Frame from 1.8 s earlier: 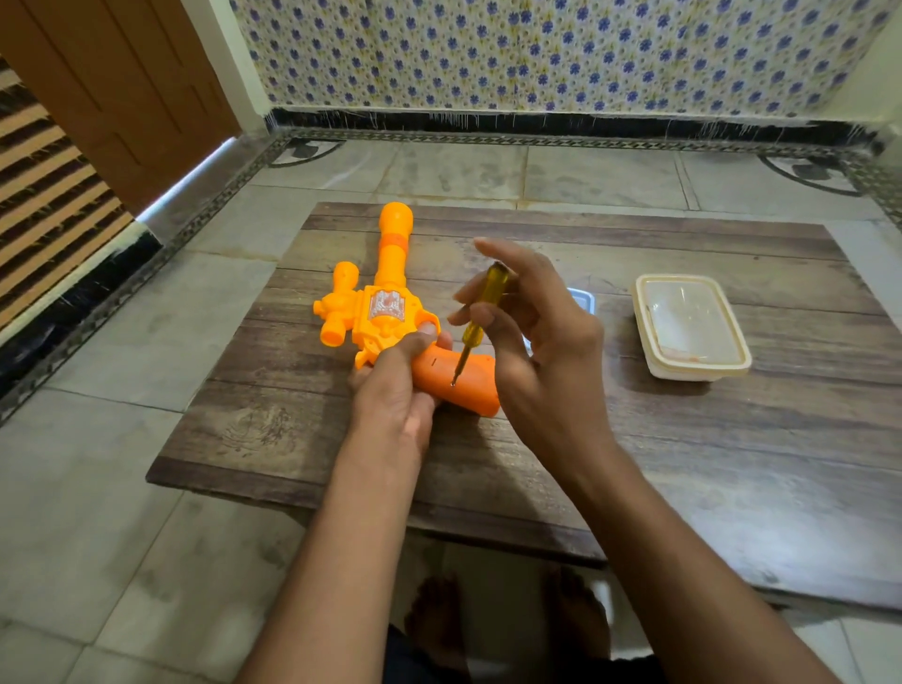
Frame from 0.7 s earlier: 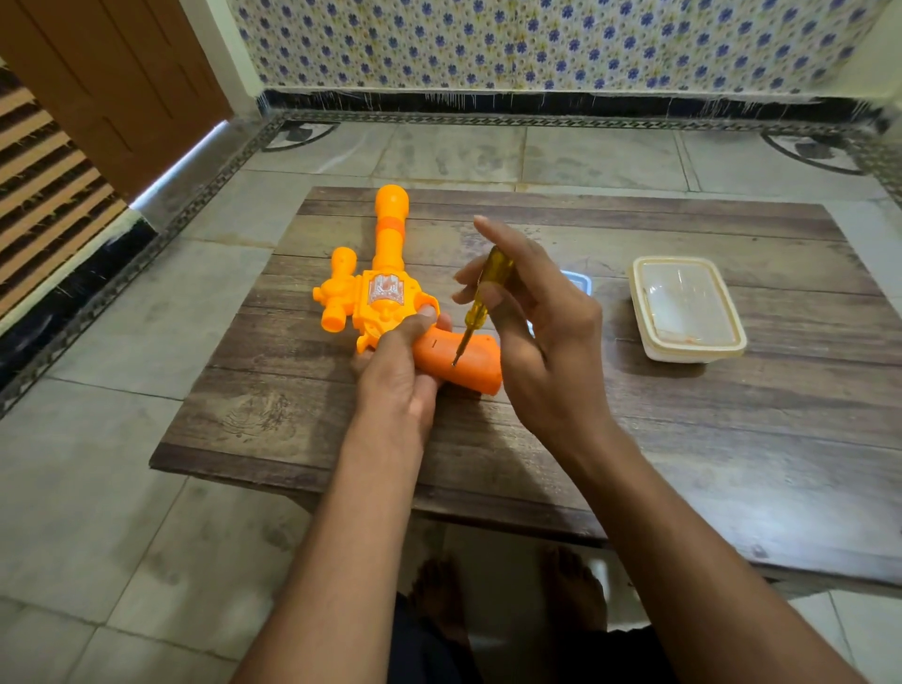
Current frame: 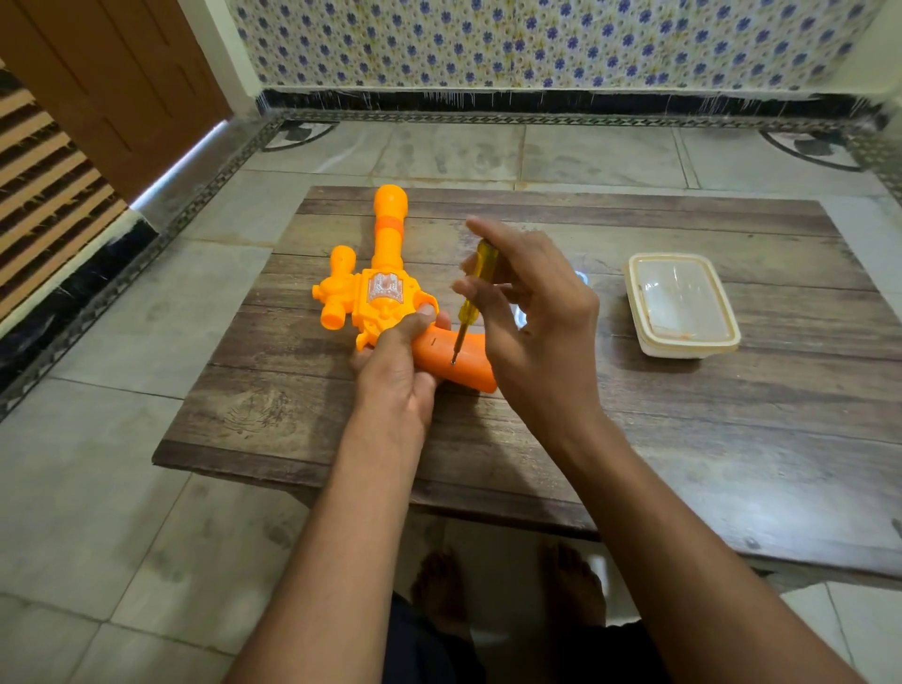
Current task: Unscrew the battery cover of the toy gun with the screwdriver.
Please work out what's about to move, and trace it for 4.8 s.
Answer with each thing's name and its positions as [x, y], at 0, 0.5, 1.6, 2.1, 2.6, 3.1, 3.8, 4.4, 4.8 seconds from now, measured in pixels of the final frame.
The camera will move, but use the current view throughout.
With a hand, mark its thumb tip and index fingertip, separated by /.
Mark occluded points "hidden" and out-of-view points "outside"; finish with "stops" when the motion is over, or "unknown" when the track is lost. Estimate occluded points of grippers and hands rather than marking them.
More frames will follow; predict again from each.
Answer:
right hand: [477, 278]/[480, 225] [484, 286]/[480, 225] [476, 284]/[466, 225] [469, 277]/[463, 233] [458, 277]/[465, 224] [468, 282]/[464, 221] [448, 282]/[457, 230] [475, 286]/[477, 207] [467, 285]/[465, 216]

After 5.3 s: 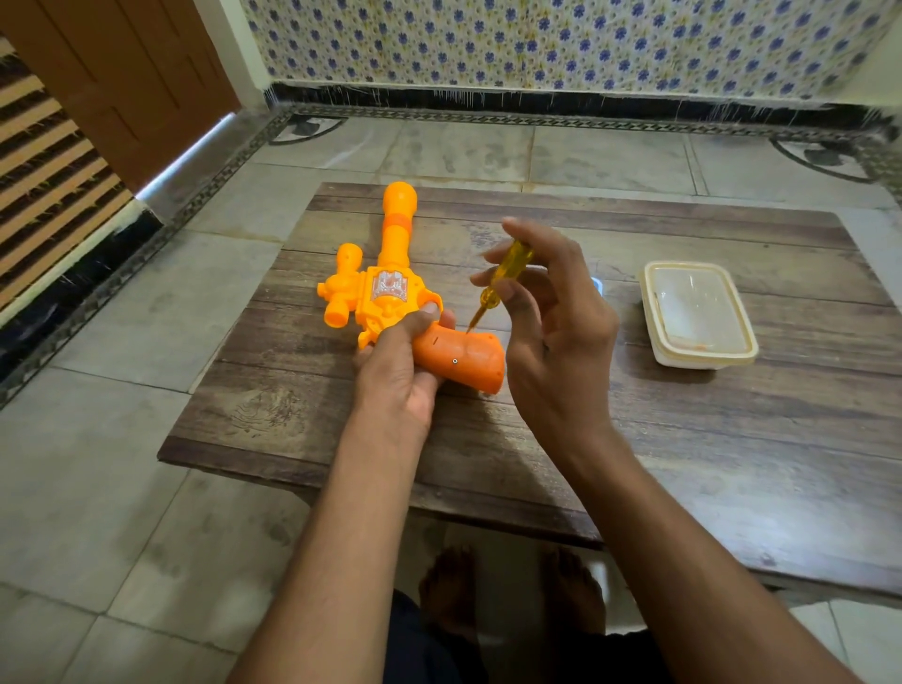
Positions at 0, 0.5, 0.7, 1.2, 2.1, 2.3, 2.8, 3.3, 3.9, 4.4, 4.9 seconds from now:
orange toy gun: [389, 293] [343, 301] [341, 302] [337, 298] [433, 255] [428, 251] [344, 276] [348, 299] [352, 308] [365, 310] [371, 311]
yellow screwdriver: [499, 282] [482, 283] [476, 283] [465, 283] hidden hidden [445, 297] stops
orange battery cover: [464, 354] [464, 354] [464, 354] [464, 354] [464, 354] [464, 354] [464, 354] [464, 354] [464, 354] [464, 354] [436, 368]
left hand: [443, 314]/[420, 304] [395, 314]/[379, 301] [391, 315]/[374, 304] [379, 313]/[366, 301] [475, 316]/[433, 256] [465, 309]/[426, 255] [375, 313]/[340, 290] [383, 331]/[356, 311] [394, 340]/[367, 325] [404, 342]/[375, 329] [416, 335]/[406, 324]
right hand: [515, 282]/[515, 229] [470, 299]/[454, 286] [465, 319]/[450, 312] [460, 339]/[446, 318] [455, 363]/[424, 336] [448, 376]/[422, 342] [505, 377]/[487, 354] [549, 398]/[517, 404] [585, 395]/[546, 395] [542, 379]/[529, 377] [447, 403]/[433, 357]

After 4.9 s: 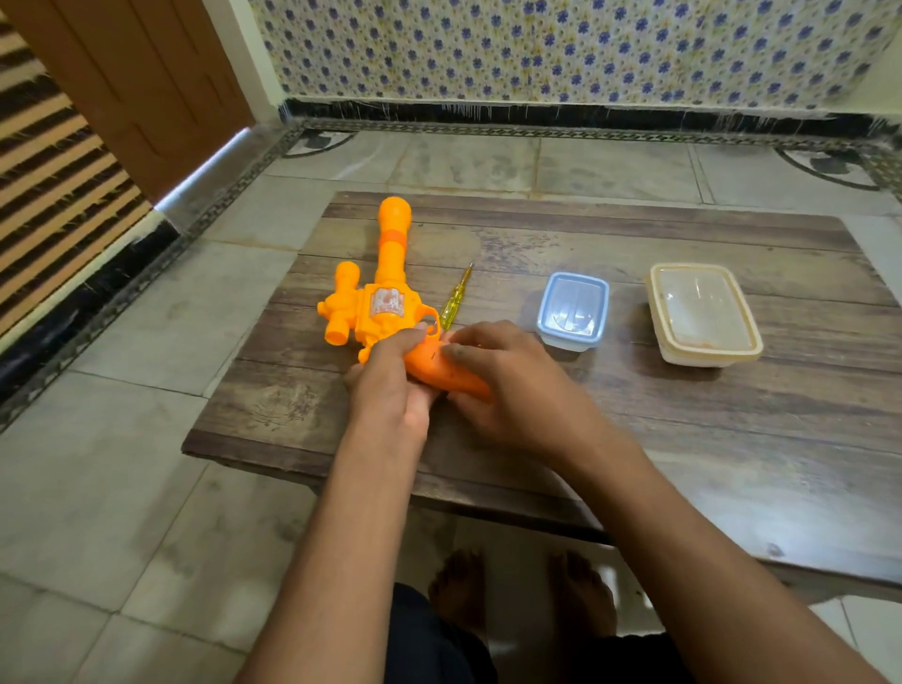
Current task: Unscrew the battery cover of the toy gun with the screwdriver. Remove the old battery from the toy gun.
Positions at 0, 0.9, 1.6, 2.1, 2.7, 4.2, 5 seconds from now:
orange toy gun: [386, 310] [381, 303] [388, 301] [386, 302] [386, 302] [355, 312] [389, 305]
yellow screwdriver: [455, 299] [455, 299] [455, 299] [455, 299] [455, 299] [450, 330] [477, 287]
orange battery cover: [448, 365] [442, 365] [597, 395] [598, 410] [608, 408] [619, 412] [619, 412]
left hand: [430, 333]/[419, 323] [428, 323]/[421, 322] [435, 318]/[413, 314] [433, 319]/[409, 315] [435, 317]/[413, 311] [390, 330]/[385, 325] [434, 329]/[413, 325]
right hand: [459, 397]/[445, 353] [452, 383]/[444, 370] [612, 392]/[610, 389] [594, 420]/[601, 418] [594, 421]/[599, 389] [455, 327]/[437, 317] [488, 277]/[488, 269]

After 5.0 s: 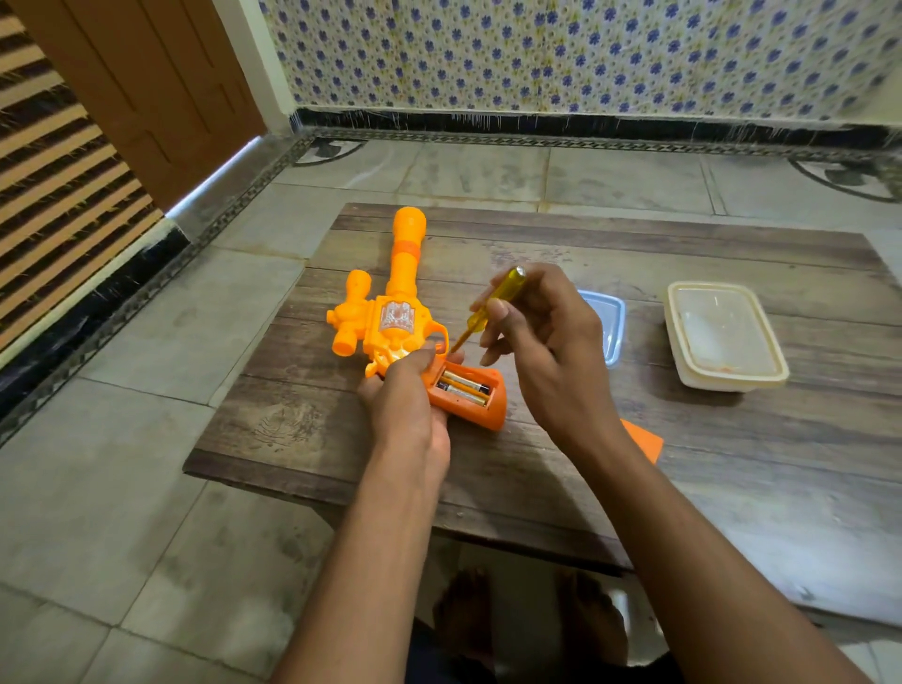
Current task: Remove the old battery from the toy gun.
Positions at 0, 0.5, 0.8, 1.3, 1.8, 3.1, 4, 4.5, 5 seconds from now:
yellow screwdriver: [488, 307] [484, 320] [481, 320] [461, 328] [445, 309] [465, 267] [488, 291] [475, 322] [482, 284]
left hand: [443, 348]/[421, 342] [444, 343]/[412, 339] [440, 343]/[409, 340] [437, 349]/[413, 338] [438, 348]/[421, 331] [417, 336]/[427, 327] [404, 335]/[410, 330] [407, 335]/[409, 330] [412, 334]/[409, 327]
right hand: [499, 298]/[499, 290] [504, 314]/[495, 275] [509, 315]/[498, 279] [468, 323]/[465, 288] [452, 310]/[447, 248] [471, 259]/[472, 214] [475, 307]/[483, 298] [501, 315]/[496, 322] [468, 292]/[470, 282]

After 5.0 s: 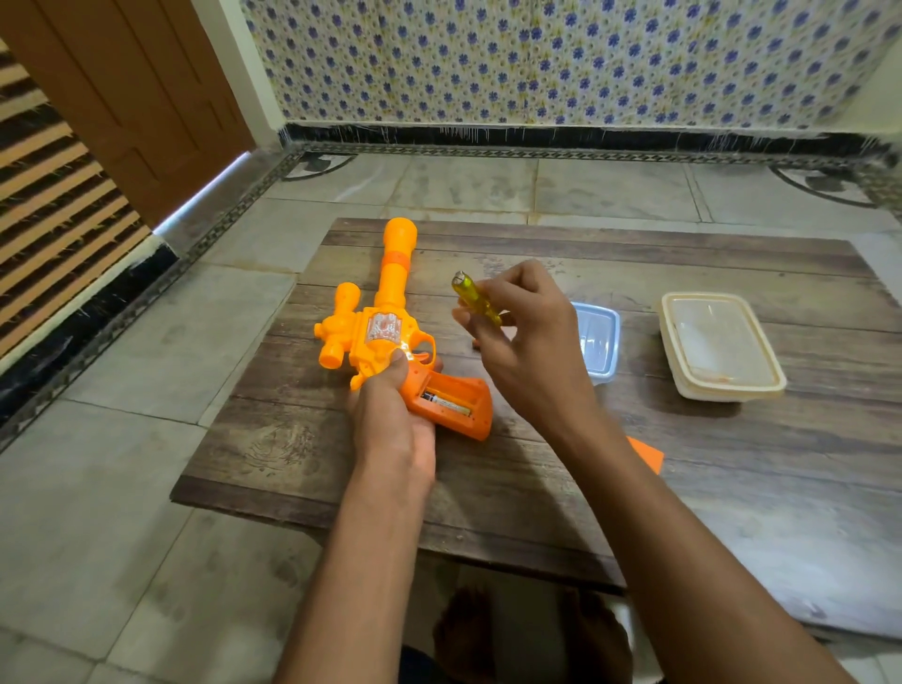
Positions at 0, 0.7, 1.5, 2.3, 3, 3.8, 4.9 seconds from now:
yellow screwdriver: [476, 300] [509, 334] [500, 342] [530, 349] [548, 348] [481, 369] [504, 329]
AA battery: [447, 403] [447, 403] [447, 403] [447, 403] [448, 390] [453, 394] [474, 349]
left hand: [406, 351]/[403, 344] [425, 354]/[398, 348] stops
right hand: [462, 309]/[464, 298] [477, 336]/[487, 328] [463, 337]/[487, 300] [489, 343]/[526, 331] [530, 326]/[563, 329] [461, 397]/[468, 368] [492, 330]/[493, 330]

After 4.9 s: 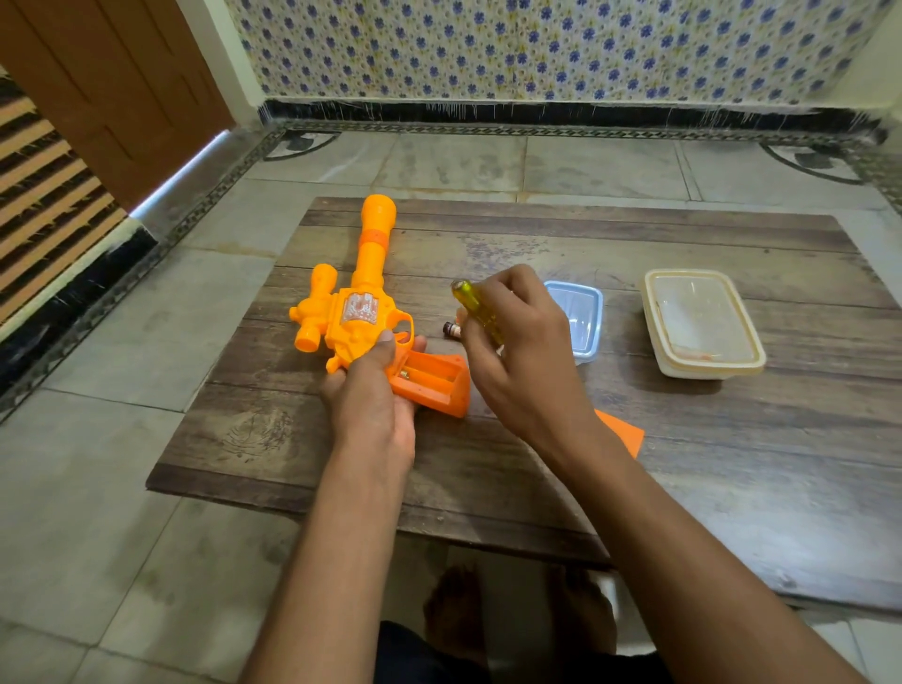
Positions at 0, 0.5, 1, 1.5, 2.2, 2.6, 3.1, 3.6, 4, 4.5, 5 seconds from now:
orange toy gun: [359, 315] [359, 305] [352, 309] [347, 310] [356, 280] [412, 260] [419, 263] [406, 261] [373, 264] [336, 310] [334, 324]
yellow screwdriver: [476, 307] [488, 307] [428, 277] [413, 287] [422, 266] stops
AA battery: [454, 330] hidden hidden hidden [480, 302] stops
AA battery: hidden [415, 376] [415, 376] [415, 376] [415, 376] hidden hidden hidden [456, 330] [465, 325] [457, 323]
left hand: [400, 334]/[383, 325] [405, 328]/[360, 317] [396, 332]/[359, 323] [391, 330]/[355, 323] [390, 316]/[361, 296] [452, 305]/[400, 278] [459, 304]/[410, 270] [435, 298]/[397, 274] [397, 285]/[350, 277] [363, 328]/[354, 337] [345, 351]/[339, 354]
right hand: [471, 310]/[472, 311] [464, 308]/[469, 295] [461, 282]/[442, 258] [449, 273]/[430, 266] [440, 364]/[406, 341] [429, 368]/[398, 352] [427, 377]/[400, 350] [427, 373]/[400, 348] [442, 343]/[449, 327] [474, 339]/[458, 315] [474, 339]/[454, 315]

